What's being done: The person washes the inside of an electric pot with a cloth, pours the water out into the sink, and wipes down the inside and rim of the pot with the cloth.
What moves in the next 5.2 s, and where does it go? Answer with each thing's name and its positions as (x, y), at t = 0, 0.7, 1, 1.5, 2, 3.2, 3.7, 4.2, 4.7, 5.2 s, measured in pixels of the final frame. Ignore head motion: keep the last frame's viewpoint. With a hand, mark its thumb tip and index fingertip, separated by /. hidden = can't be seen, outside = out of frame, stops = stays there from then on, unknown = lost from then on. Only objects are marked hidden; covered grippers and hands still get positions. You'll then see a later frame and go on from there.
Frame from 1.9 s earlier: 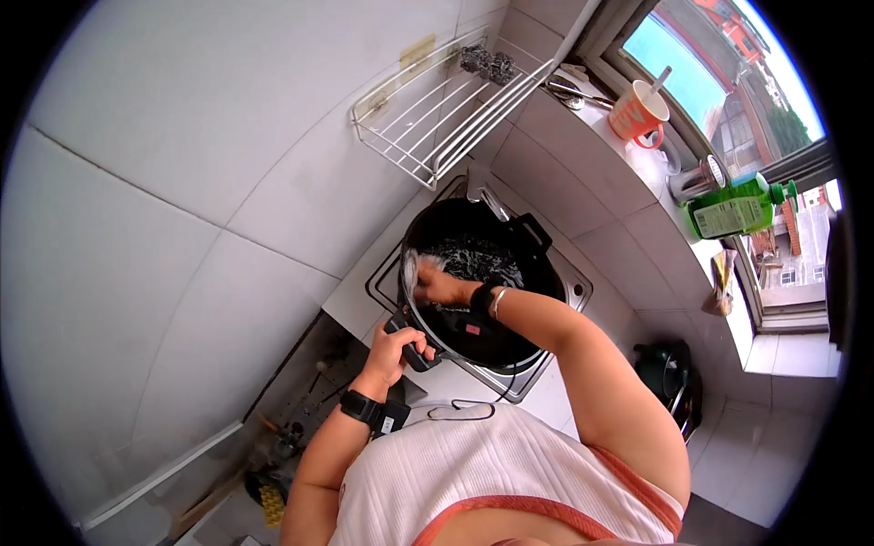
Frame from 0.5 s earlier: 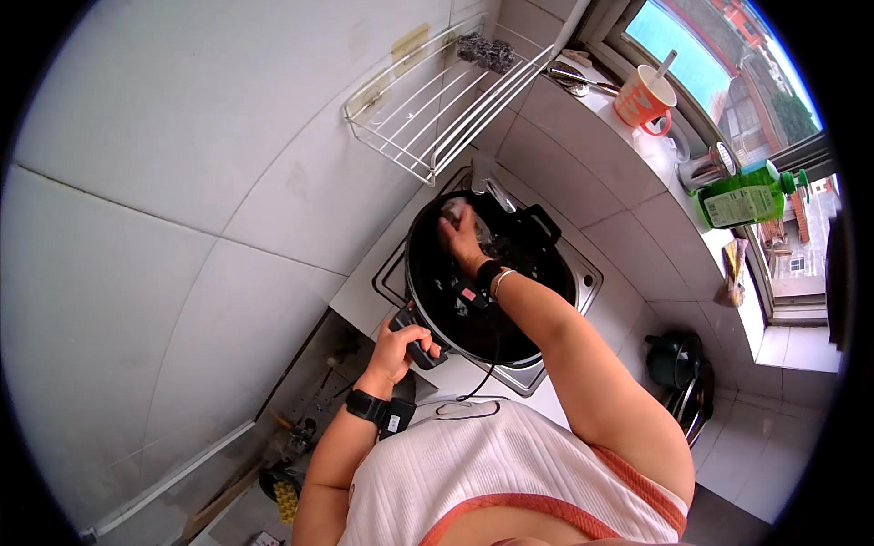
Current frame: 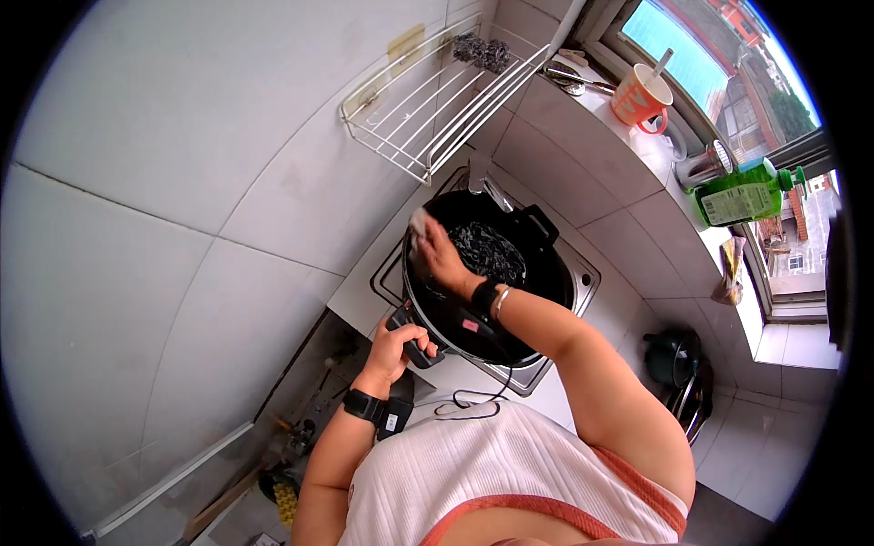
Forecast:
black electric pot: (489, 277) (488, 283) (489, 286) (494, 283) (493, 278) (492, 280) (475, 314) (466, 329) stops
whitish dishcloth: (419, 222) (407, 253) (426, 316) (497, 349) (510, 250) (496, 254) (496, 254) (463, 272) (506, 253) (476, 221)
left hand: (420, 329)/(420, 333) (418, 330)/(418, 335) (415, 328)/(419, 336) (417, 328)/(416, 327) (415, 331)/(414, 330) (409, 323)/(413, 318) (373, 367)/(382, 358) (372, 367)/(371, 373) stops
right hand: (420, 240)/(422, 216) (418, 270)/(404, 245) (445, 329)/(421, 321) (542, 362)/(538, 365) (523, 255)/(521, 252) (550, 272)/(559, 269) (552, 299)/(562, 286) (433, 310)/(448, 301) (502, 261)/(510, 252) (454, 238)/(460, 222)

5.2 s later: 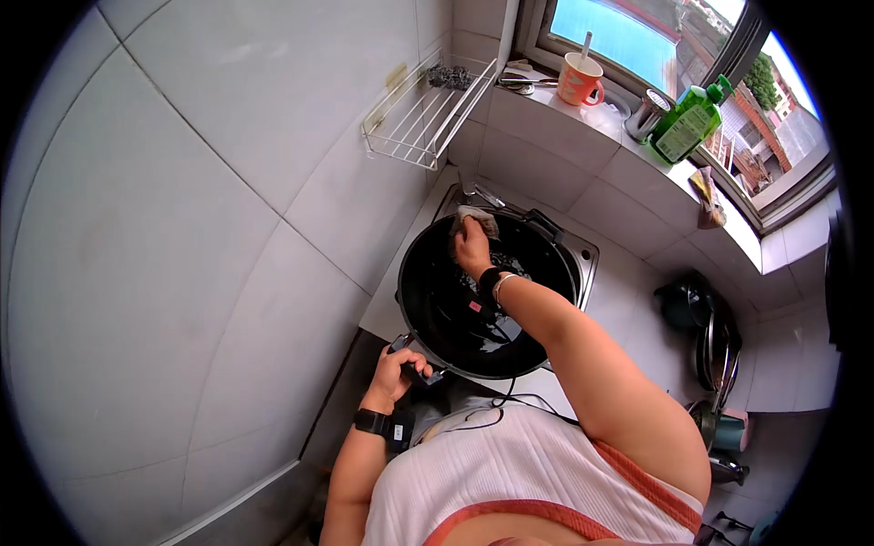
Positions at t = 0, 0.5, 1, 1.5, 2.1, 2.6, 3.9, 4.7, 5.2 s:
whitish dishcloth: (475, 221) (414, 302) (513, 354) (487, 234) (473, 307) (477, 285) (472, 277) (492, 256) (499, 249)
right hand: (460, 233)/(462, 219) (437, 324)/(419, 318) (539, 348)/(530, 356) (503, 239)/(495, 235) (474, 321)/(472, 306) (494, 299)/(484, 279) (493, 295)/(483, 277) (493, 260)/(488, 254) (494, 251)/(487, 256)

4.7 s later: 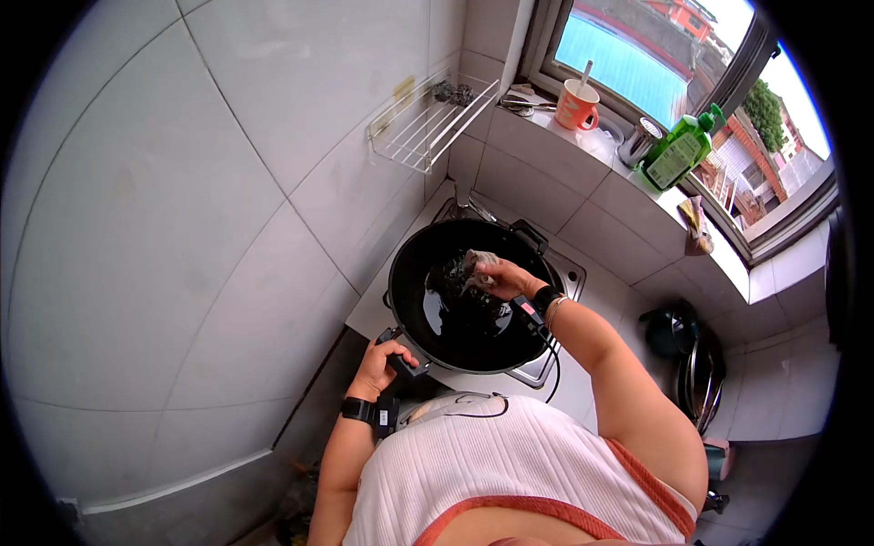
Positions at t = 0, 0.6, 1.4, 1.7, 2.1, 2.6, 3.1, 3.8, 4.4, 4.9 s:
black electric pot: (475, 296) (473, 296) (476, 295) (474, 296) (472, 295) (475, 293) (481, 298) (484, 309) (483, 321) (473, 329)
whitish dishcloth: (479, 266) (486, 262) (487, 266) (488, 262) (494, 276) (530, 205) (523, 233) (540, 243) (570, 270) (500, 307)
left hand: (399, 347)/(403, 349) (398, 348)/(404, 353) (399, 346)/(405, 351) (400, 346)/(405, 349) (399, 347)/(403, 348) (397, 350)/(404, 345) (398, 347)/(404, 352) (398, 354)/(404, 358) (392, 354)/(396, 358) (380, 344)/(399, 335)
right hand: (479, 267)/(475, 262) (481, 260)/(474, 265) (479, 262)/(478, 261) (482, 253)/(489, 268) (491, 264)/(495, 274) (532, 197)/(534, 213) (529, 240)/(527, 227) (541, 245)/(547, 243) (572, 263)/(569, 274) (514, 290)/(500, 296)

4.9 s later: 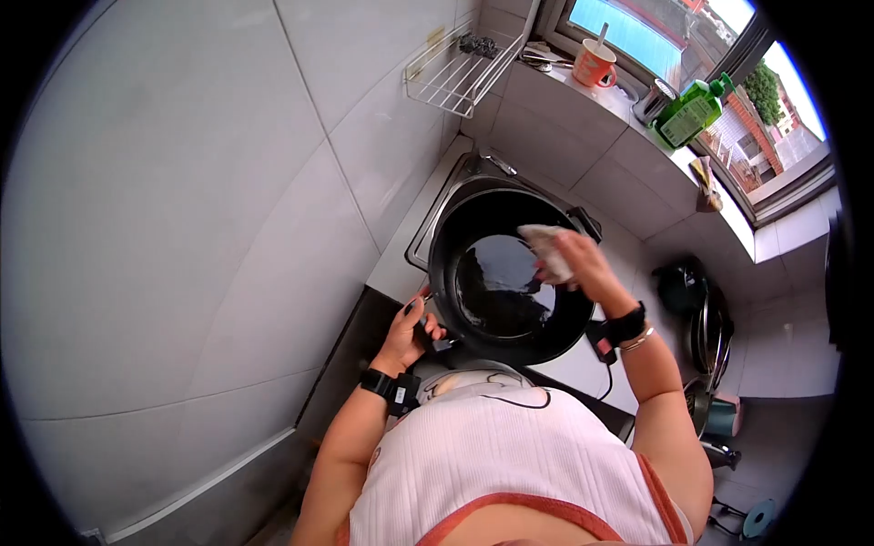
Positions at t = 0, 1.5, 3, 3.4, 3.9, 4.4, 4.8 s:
black electric pot: (513, 277) (525, 265) (558, 249) (570, 256) (564, 261) (533, 277) (511, 272)
whitish dishcloth: (545, 251) (578, 289) (569, 313) (560, 329) (571, 326) (593, 309) (591, 270)
left hand: (419, 299)/(435, 289) (431, 281)/(437, 299) (563, 152)/(581, 175) (610, 148)/(620, 169) (583, 181)/(591, 208) (437, 291)/(446, 310) (420, 305)/(422, 319)
right hand: (559, 234)/(543, 241) (589, 298)/(594, 286) (562, 291)/(547, 278) (554, 311)/(535, 295) (566, 302)/(557, 280) (588, 288)/(585, 264) (596, 266)/(588, 266)

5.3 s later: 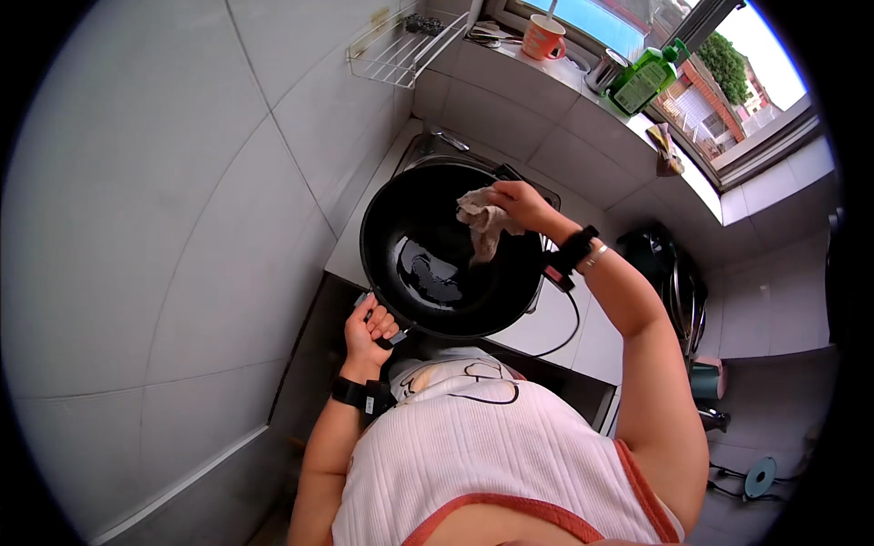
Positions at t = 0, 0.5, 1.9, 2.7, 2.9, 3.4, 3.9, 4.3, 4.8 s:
whitish dishcloth: (485, 220) (441, 234) (409, 226) (456, 306) (420, 312) (379, 223) (410, 299) (474, 205) (396, 289)
left hand: (369, 294)/(370, 309) (371, 295)/(365, 322) (368, 286)/(359, 314) (366, 281)/(360, 311) (367, 280)/(361, 307) (358, 281)/(367, 295) (359, 281)/(367, 295) stops
right hand: (492, 204)/(496, 204) (441, 240)/(443, 230) (420, 254)/(406, 242) (460, 319)/(447, 311) (451, 328)/(431, 328) (385, 251)/(382, 230) (423, 314)/(404, 308) (482, 225)/(472, 212) (416, 309)/(407, 307)

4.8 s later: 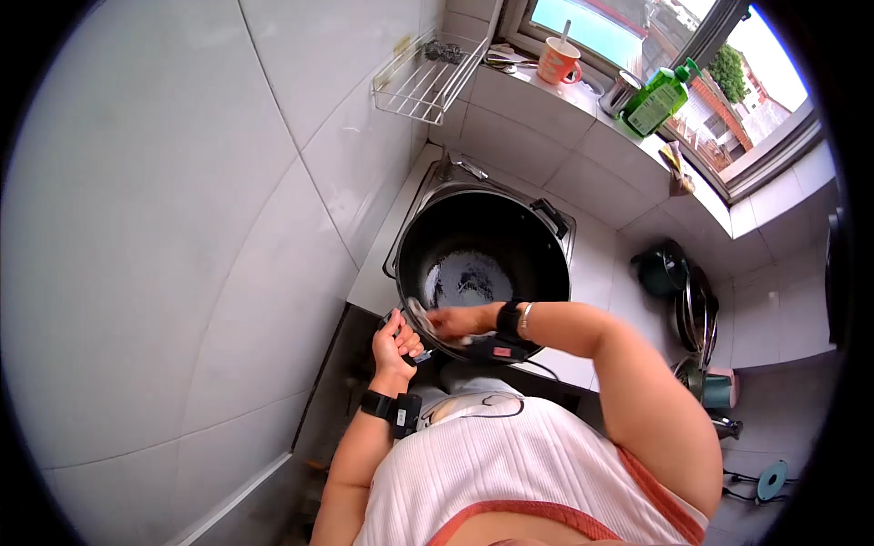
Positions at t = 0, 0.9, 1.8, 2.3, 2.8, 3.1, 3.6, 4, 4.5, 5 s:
black electric pot: (483, 276) (484, 278) (485, 270) (484, 271) (485, 274) (487, 273) (484, 279) (487, 281) (496, 276) (611, 297)
whitish dishcloth: (423, 319) (495, 247) (417, 308) (542, 265) (532, 232) (564, 255) (563, 260) (560, 295) (559, 287) (639, 292)
left hand: (393, 309)/(401, 323) (398, 307)/(400, 322) (382, 293)/(399, 310) (380, 299)/(395, 319) (378, 306)/(394, 325) (379, 304)/(394, 324) (379, 311)/(394, 330) (414, 332)/(397, 328) (441, 349)/(424, 342) (621, 323)/(602, 306)
right hand: (443, 338)/(434, 336) (509, 220)/(505, 223) (440, 319)/(427, 320) (558, 276)/(551, 271) (550, 256)/(542, 255) (575, 237)/(569, 232) (564, 256)/(568, 248) (560, 292)/(563, 288) (561, 282)/(558, 281) (642, 276)/(635, 281)

